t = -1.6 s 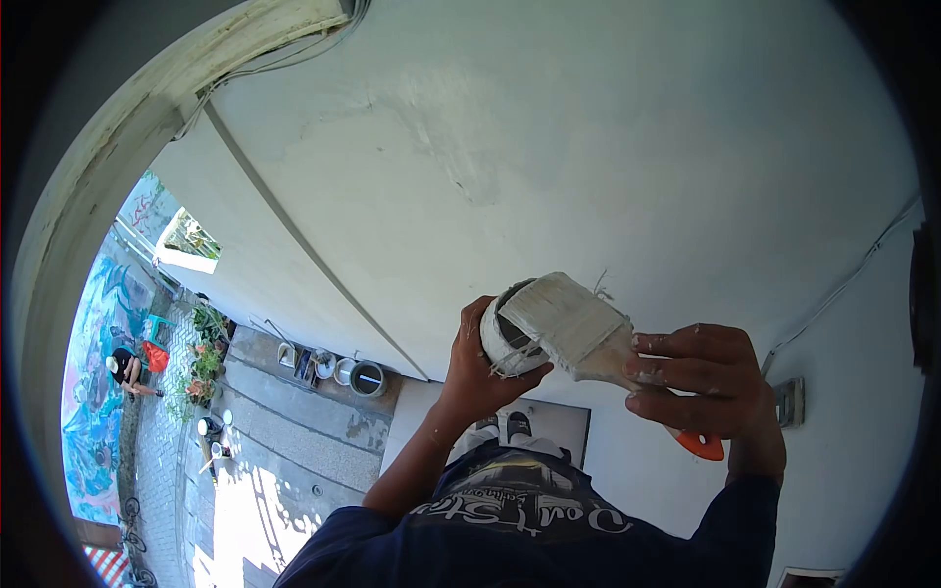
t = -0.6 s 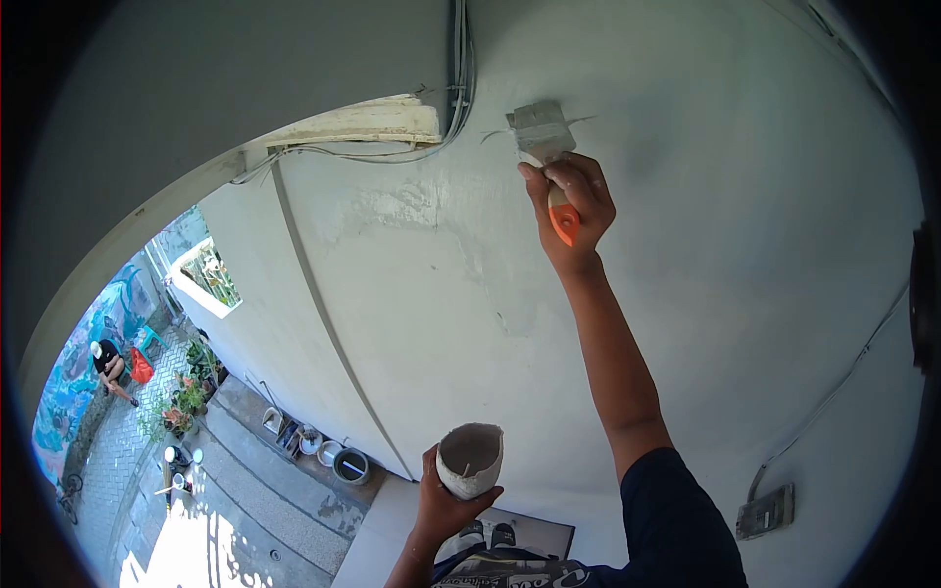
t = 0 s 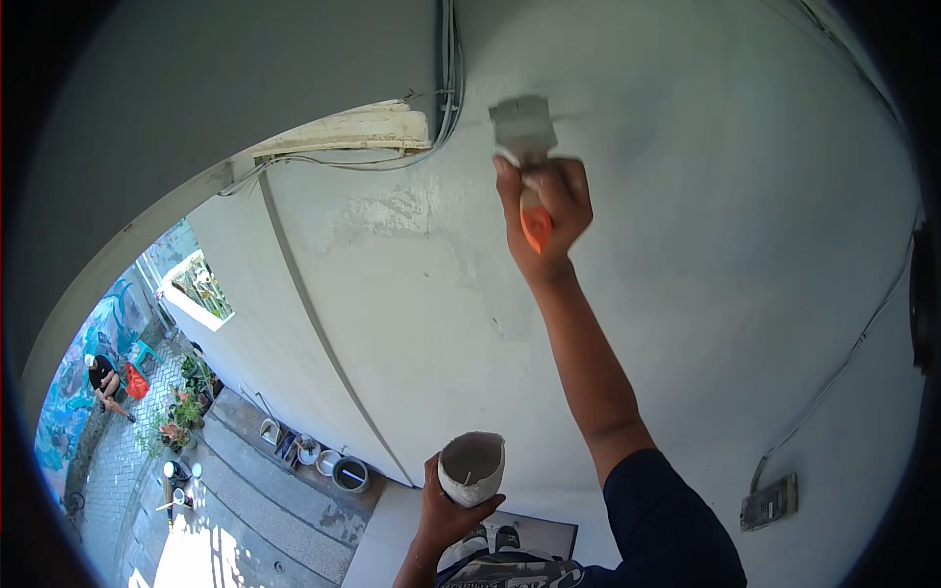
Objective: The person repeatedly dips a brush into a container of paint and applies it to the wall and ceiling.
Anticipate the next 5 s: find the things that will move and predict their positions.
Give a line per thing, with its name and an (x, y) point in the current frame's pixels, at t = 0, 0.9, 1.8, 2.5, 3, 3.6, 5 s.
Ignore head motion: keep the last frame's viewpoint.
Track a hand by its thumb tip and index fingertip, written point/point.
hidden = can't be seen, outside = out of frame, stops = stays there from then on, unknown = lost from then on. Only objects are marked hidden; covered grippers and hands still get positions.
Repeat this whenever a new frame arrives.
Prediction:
paintbrush with orange-tipped handle: (529, 162) (582, 459) (642, 162) (619, 334) (612, 493) (738, 471) (646, 499)
white paint cup: (472, 467) (519, 467) (534, 479) (523, 491) (552, 478) (610, 470) (597, 497)
left hand: (502, 498)/(455, 451) (541, 501)/(506, 447) (563, 512)/(524, 458) (547, 526)/(512, 469) (568, 516)/(542, 457) (610, 502)/(600, 437) (600, 528)/(601, 459)
right hand: (497, 163)/(523, 183) (585, 466)/(593, 462) (634, 168)/(655, 170) (621, 339)/(639, 340) (620, 498)/(620, 495) (757, 491)/(774, 474) (660, 521)/(652, 503)

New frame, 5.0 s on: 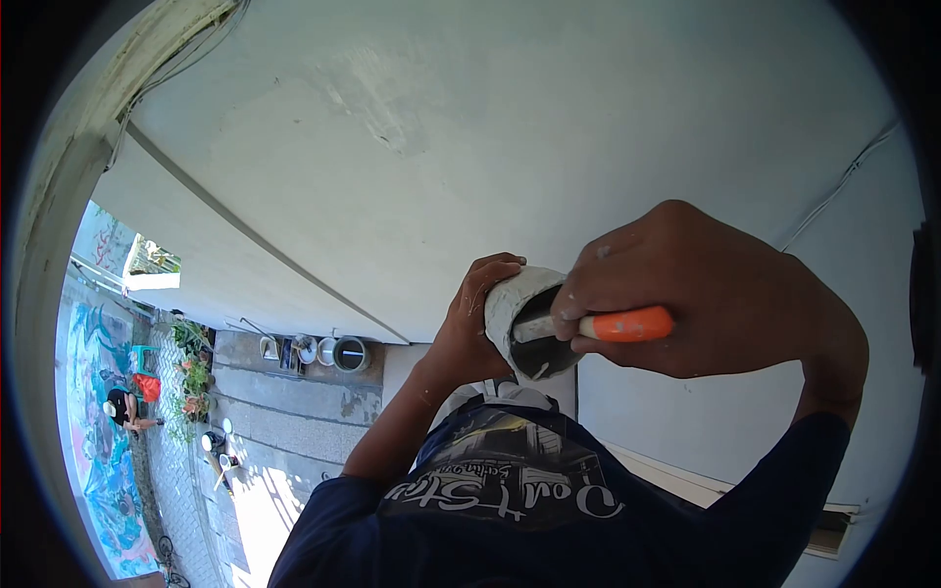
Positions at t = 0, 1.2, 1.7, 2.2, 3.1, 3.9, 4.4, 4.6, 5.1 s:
paintbrush with orange-tipped handle: (566, 325) (654, 198) (700, 200) (700, 206) (726, 180) hidden hidden hidden hidden
white paint cup: (526, 320) (531, 270) (536, 255) (546, 254) (545, 249) (541, 313) (494, 307) (477, 305) (466, 295)
left hand: (545, 362)/(516, 265) (557, 330)/(508, 225) (558, 319)/(521, 220) (568, 325)/(531, 221) (568, 318)/(533, 220) (552, 377)/(529, 276) (514, 368)/(487, 287) (496, 365)/(471, 289) (488, 357)/(466, 281)
right hand: (598, 362)/(578, 332) (672, 216)/(675, 181) (716, 209)/(720, 176) (717, 212)/(727, 179) (763, 172)/(766, 146) unknown

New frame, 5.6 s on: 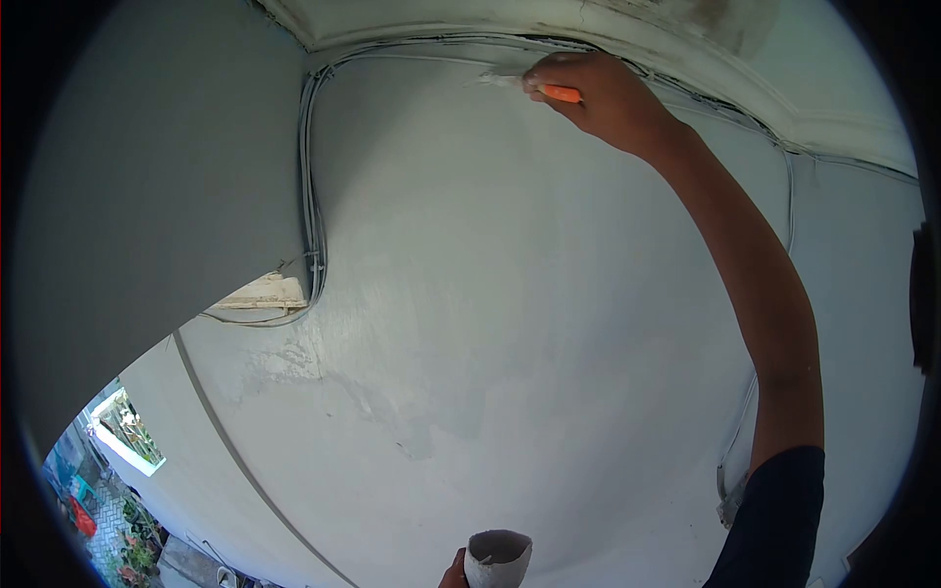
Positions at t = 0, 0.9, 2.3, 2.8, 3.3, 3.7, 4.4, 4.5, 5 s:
paintbrush with orange-tipped handle: (526, 84) (555, 138) (571, 75) (582, 270) (512, 45) (572, 195) (583, 63) (586, 70) (605, 388)
white paint cup: (497, 560) (507, 562) (506, 570) (504, 579) (508, 576) (503, 582) (518, 580) (516, 582) (510, 585)
left hand: outside/(491, 544) outside/(497, 545) outside/(500, 552) outside/(496, 562) outside/(500, 559) outside/(497, 565) outside/(509, 563) stops
right hand: (547, 95)/(538, 88) (574, 151)/(572, 146) (587, 96)/(583, 89) (595, 265)/(587, 261) (517, 44)/(512, 36) (582, 218)/(579, 212) (594, 72)/(585, 58) (597, 87)/(589, 72) (619, 380)/(614, 376)

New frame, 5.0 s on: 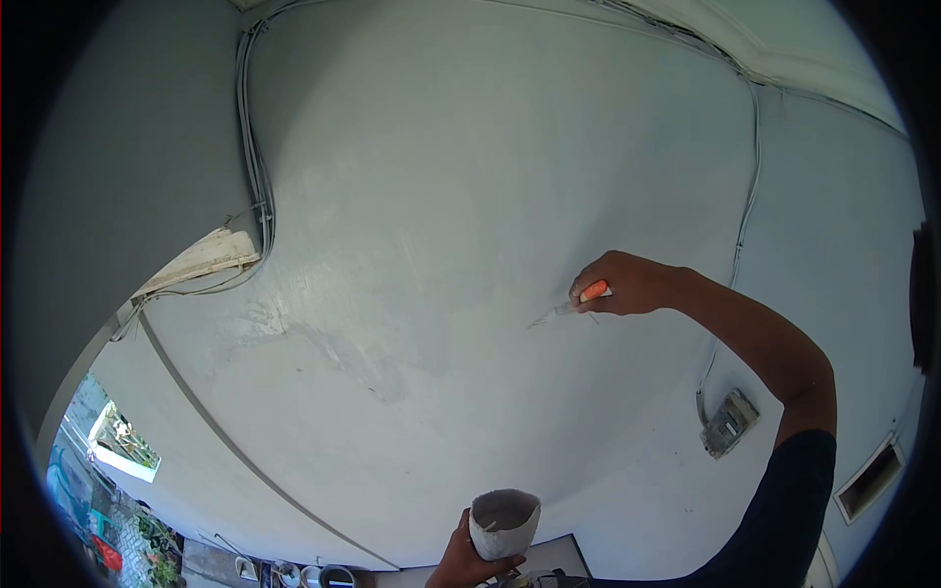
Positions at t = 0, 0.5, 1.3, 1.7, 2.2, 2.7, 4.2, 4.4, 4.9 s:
paintbrush with orange-tipped handle: (570, 304) (525, 61) (549, 129) (522, 320) (533, 164) (524, 323) (597, 308) (613, 153) (610, 370)
left hand: (524, 557)/(497, 503) (531, 551)/(501, 501) (531, 559)/(499, 506) (536, 561)/(509, 512) (534, 553)/(503, 501) (529, 560)/(498, 509) (531, 553)/(508, 500) (538, 547)/(512, 496) (541, 549)/(515, 496)
right hand: (584, 295)/(579, 291) (538, 77)/(531, 66) (546, 157)/(543, 146) (531, 320)/(531, 316) (530, 186)/(532, 177) (523, 325)/(525, 325) (608, 305)/(604, 300) (623, 179)/(617, 168) (620, 369)/(617, 364)

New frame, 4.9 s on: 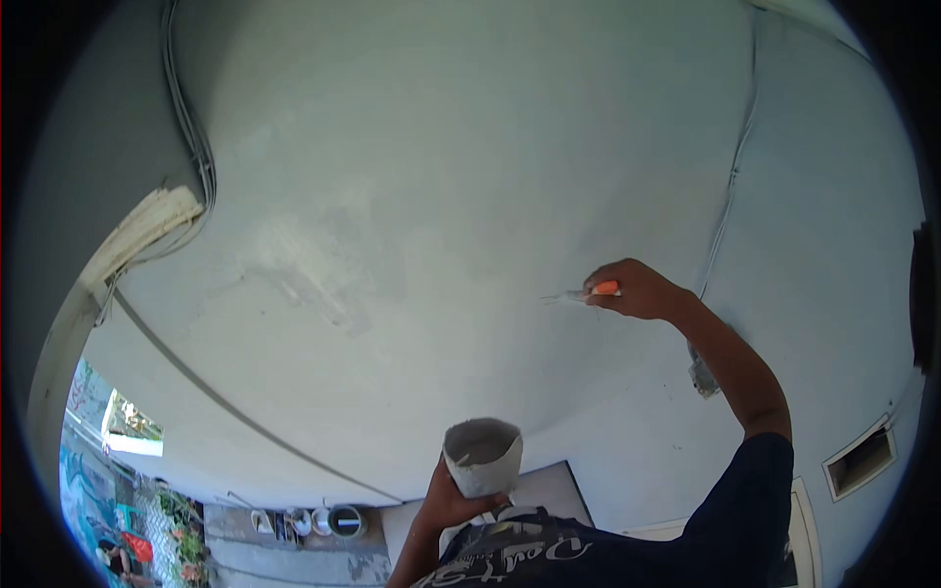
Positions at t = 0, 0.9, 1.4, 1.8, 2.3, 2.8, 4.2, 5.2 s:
paintbrush with orange-tipped handle: (584, 294) (560, 442) (508, 470) (522, 441) (532, 423) (522, 408) outside outside
white paint cup: (482, 456) (482, 466) (492, 475) (491, 471) (485, 457) (469, 464) (444, 437) (439, 430)
left hand: (505, 497)/(479, 436) (499, 492)/(456, 439) (507, 501)/(471, 444) (504, 498)/(464, 443) (503, 487)/(464, 436) (493, 492)/(456, 442) (477, 485)/(442, 444) (470, 469)/(430, 423)
right hand: (595, 294)/(591, 288) (599, 457)/(595, 425) (528, 484)/(515, 472) (532, 462)/(521, 443) (544, 438)/(535, 413) (537, 392)/(535, 385) outside outside

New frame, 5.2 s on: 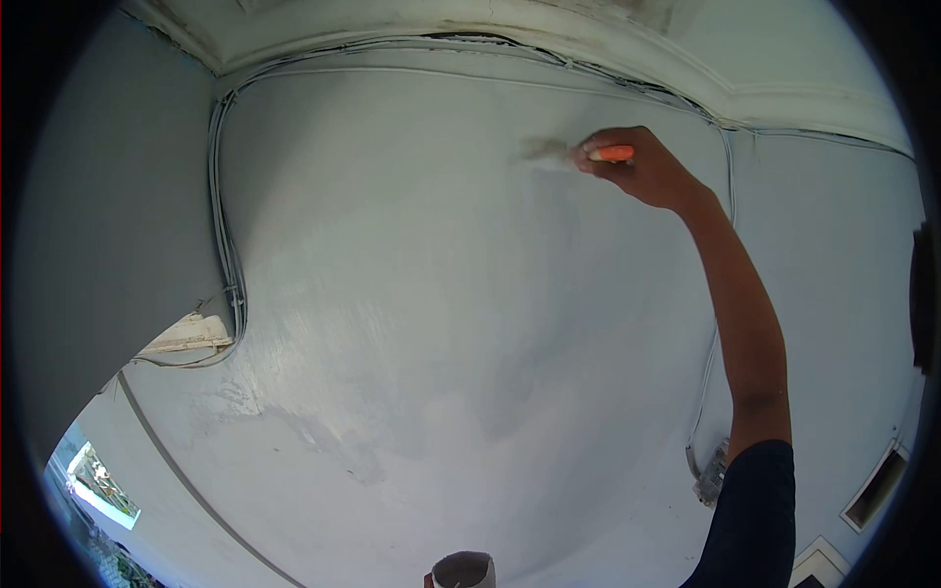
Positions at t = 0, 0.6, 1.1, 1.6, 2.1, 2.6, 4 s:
paintbrush with orange-tipped handle: (575, 156) (596, 177) (568, 222) (576, 194) (592, 145) (618, 176) (588, 564)
white paint cup: (463, 572) (477, 578) (481, 586) outside outside outside outside
left hand: outside/(453, 565) outside/(463, 569) outside/(468, 574) outside/(453, 579) outside/(461, 575) outside/(455, 577) outside/(490, 582)
right hand: (590, 165)/(582, 157) (605, 178)/(597, 171) (578, 218)/(570, 209) (586, 180)/(578, 180) (597, 134)/(589, 126) (624, 163)/(617, 158) (610, 559)/(603, 563)

